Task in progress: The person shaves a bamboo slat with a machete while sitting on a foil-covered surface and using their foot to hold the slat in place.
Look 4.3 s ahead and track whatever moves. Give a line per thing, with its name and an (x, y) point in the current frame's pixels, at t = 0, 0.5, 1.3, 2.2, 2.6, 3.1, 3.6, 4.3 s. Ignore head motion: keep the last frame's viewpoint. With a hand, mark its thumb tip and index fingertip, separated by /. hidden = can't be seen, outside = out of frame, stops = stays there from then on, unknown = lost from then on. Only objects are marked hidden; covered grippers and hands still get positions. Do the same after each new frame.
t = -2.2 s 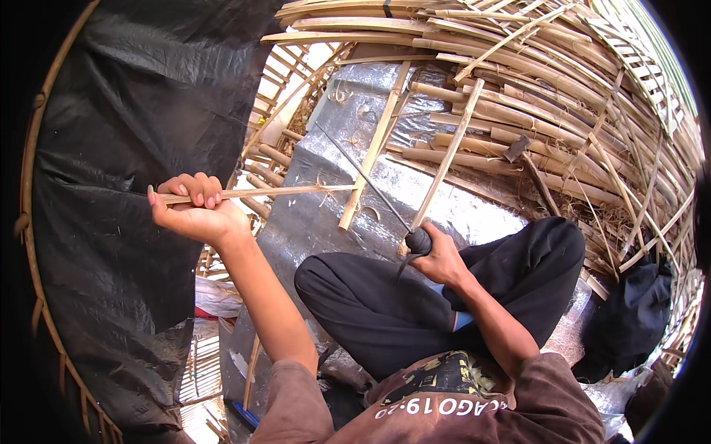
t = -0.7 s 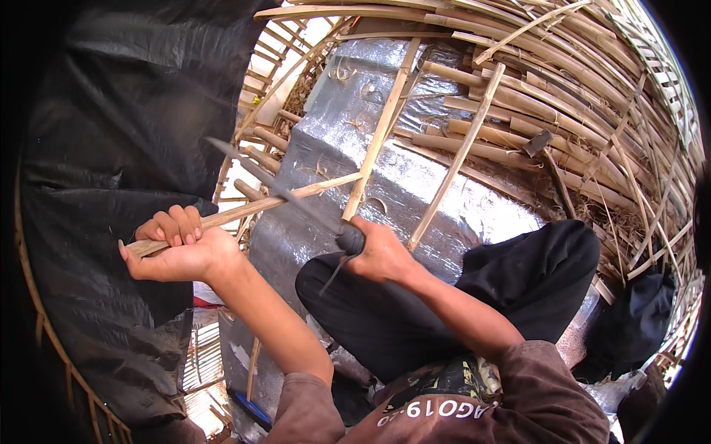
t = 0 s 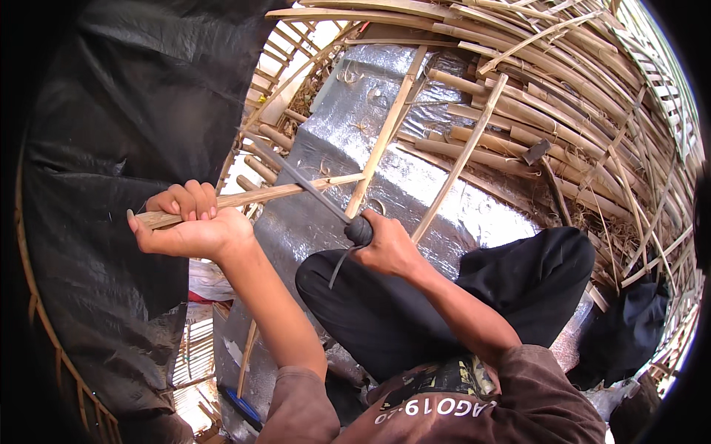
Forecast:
bamboo slat: (256, 195) (253, 197) (255, 179) (254, 175) (259, 150) (259, 150) (263, 156) (260, 144)
machete with black handle: (313, 192) (303, 193) (349, 189) (361, 187) (327, 180) (366, 183) (369, 195) (370, 188)
left hand: (124, 217)/(171, 213) (126, 217)/(170, 218) (126, 178)/(170, 181) (126, 171)/(167, 172) (133, 127)/(174, 136) (137, 130)/(176, 136) (132, 123)/(172, 128) (130, 123)/(178, 125)
right hand: (355, 252)/(362, 229) (355, 252)/(361, 231) (375, 249)/(386, 233) (383, 234)/(393, 223) (362, 245)/(371, 227) (384, 234)/(394, 226) (381, 239)/(393, 233) (380, 238)/(390, 230)

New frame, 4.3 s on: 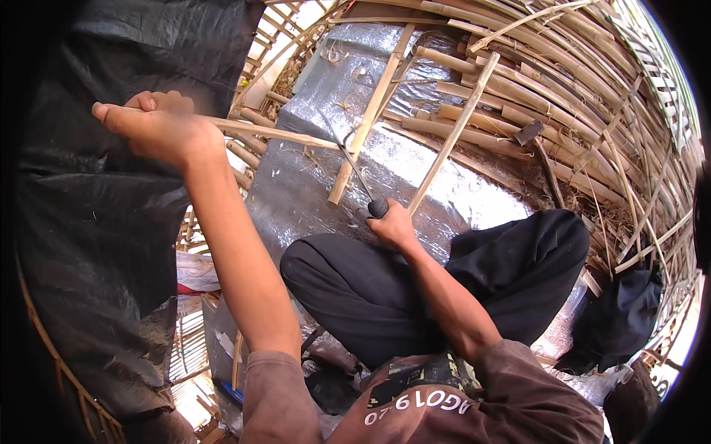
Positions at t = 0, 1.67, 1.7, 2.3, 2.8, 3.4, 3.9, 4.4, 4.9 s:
bamboo slat: (235, 125) (269, 93) (267, 93) (269, 94) (255, 110) (244, 131) (240, 149) (243, 149) (242, 143)
machete with black handle: (355, 169) (372, 174) (363, 171) (379, 180) (382, 186) (338, 164) (294, 170) (291, 167) (279, 163)
left hand: (102, 114)/(150, 112) (144, 20)/(181, 14) (142, 22)/(181, 16) (141, 19)/(174, 17) (123, 63)/(155, 59) (87, 140)/(149, 123) (88, 183)/(148, 152) (89, 187)/(154, 151) (91, 174)/(157, 144)
right hand: (367, 220)/(378, 212) (389, 229)/(400, 221) (386, 231)/(398, 221) (392, 234)/(399, 235) (396, 229)/(406, 228) (367, 235)/(381, 210) (338, 247)/(348, 219) (337, 245)/(346, 220) (334, 249)/(346, 226)

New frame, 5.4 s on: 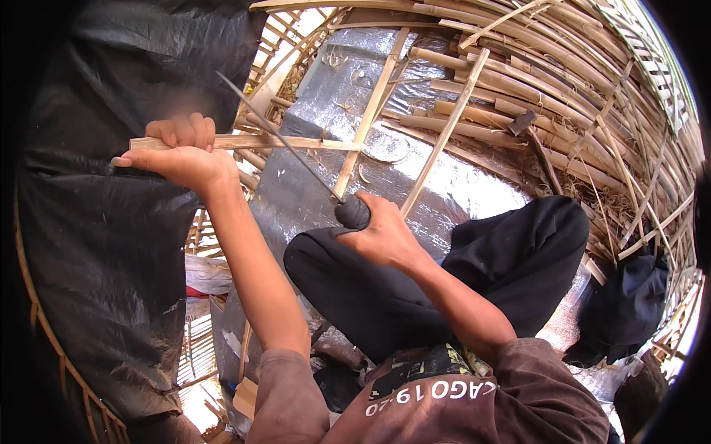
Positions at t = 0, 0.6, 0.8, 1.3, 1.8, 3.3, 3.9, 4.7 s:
bamboo slat: (250, 141) (256, 134) (254, 129) (264, 113) (258, 118) (262, 117) (259, 122) (252, 139)
machete with black handle: (300, 159) (305, 158) (344, 159) (323, 145) (331, 152) (373, 174) (375, 173) (391, 184)
left hand: (111, 165)/(170, 142) (114, 149)/(175, 129) (115, 143)/(178, 126) (127, 97)/(193, 94) (120, 111)/(181, 107) (120, 104)/(184, 99) (115, 125)/(174, 114) (113, 154)/(163, 138)
right hand: (345, 234)/(353, 214) (349, 234)/(359, 213) (361, 218)/(370, 208) (365, 216)/(373, 203) (368, 219)/(376, 208) (389, 229)/(399, 221) (392, 231)/(402, 224) (410, 234)/(421, 227)

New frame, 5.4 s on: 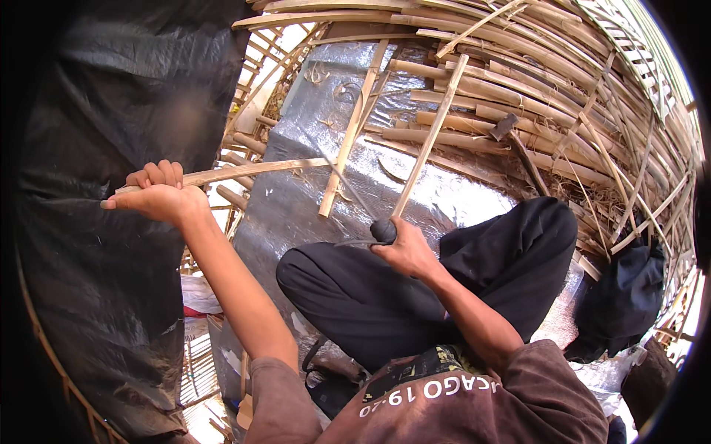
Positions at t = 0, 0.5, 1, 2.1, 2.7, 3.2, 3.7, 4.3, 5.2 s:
bamboo slat: (228, 173) (220, 175) (226, 183) (242, 185) (242, 184) (240, 188) (251, 187) (234, 183) (236, 172)
machete with black handle: (348, 185) (319, 202) (279, 202) (285, 192) (307, 180) (303, 180) (312, 176) (295, 181) (279, 178)
left hand: (101, 206)/(145, 191) (94, 220)/(137, 205) (104, 228)/(150, 209) (116, 234)/(166, 212) (119, 244)/(171, 209) (121, 248)/(172, 213) (134, 234)/(185, 206) (102, 231)/(160, 207) (97, 207)/(159, 188)
right hand: (374, 247)/(388, 231) (353, 270)/(366, 247) (329, 276)/(340, 249) (332, 259)/(341, 237) (343, 243)/(354, 224) (338, 242)/(351, 224) (344, 233)/(358, 218) (333, 247)/(346, 226) (322, 248)/(331, 225)

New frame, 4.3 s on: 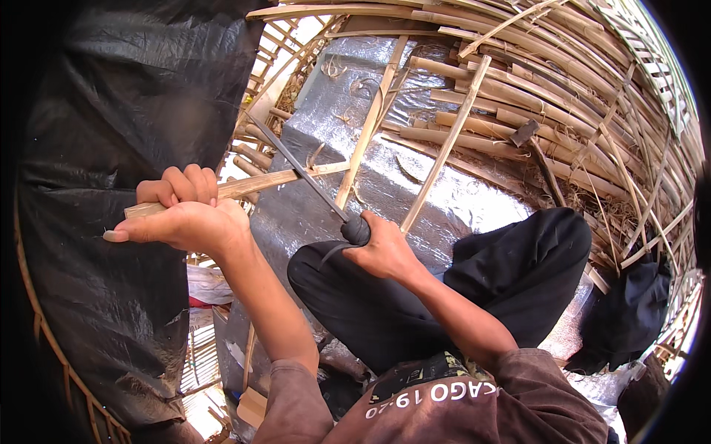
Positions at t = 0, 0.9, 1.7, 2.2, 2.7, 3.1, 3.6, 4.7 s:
bamboo slat: (247, 185) (249, 174) (242, 193) (241, 200) (234, 205) (238, 201) (239, 204) (234, 212)
machete with black handle: (309, 180) (292, 176) (290, 190) (293, 193) (349, 192) (285, 195) (281, 194) (346, 194)
left hand: (105, 236)/(167, 209) (99, 212)/(166, 190) (94, 229)/(159, 208) (97, 250)/(157, 218) (99, 252)/(157, 219) (105, 264)/(162, 227) (108, 274)/(162, 231) (114, 284)/(163, 240)
right hand: (346, 250)/(360, 227) (336, 251)/(346, 227) (335, 264)/(345, 241) (334, 259)/(344, 236) (375, 244)/(387, 232) (336, 263)/(345, 236) (339, 253)/(348, 233) (369, 240)/(378, 229)

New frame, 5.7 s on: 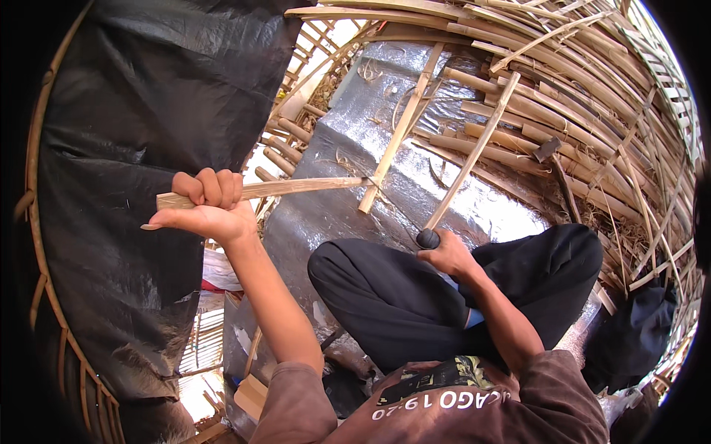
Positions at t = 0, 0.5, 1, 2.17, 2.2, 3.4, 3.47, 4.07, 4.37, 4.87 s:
bamboo slat: (271, 188) (274, 195) (276, 202) (280, 193) (278, 190) (276, 196) stops
machete with black handle: (391, 201) (295, 212) (360, 208) (384, 200) (374, 201) (371, 208) (371, 203) (358, 207) (365, 204) (385, 202)
left hand: (140, 227)/(196, 197) (150, 243)/(205, 207) (156, 253)/(209, 215) (148, 239)/(204, 206) (147, 236)/(203, 204) (140, 225)/(190, 219) (140, 225)/(189, 220) (139, 235)/(184, 228) (139, 230)/(185, 223) (139, 228)/(186, 220)
right hand: (419, 254)/(427, 244) (355, 291)/(357, 258) (392, 269)/(401, 255) (406, 246)/(418, 235) (403, 250)/(414, 237) (390, 260)/(401, 240) (397, 256)/(407, 240) (390, 262)/(403, 243) (394, 256)/(406, 241) (407, 251)/(419, 239)

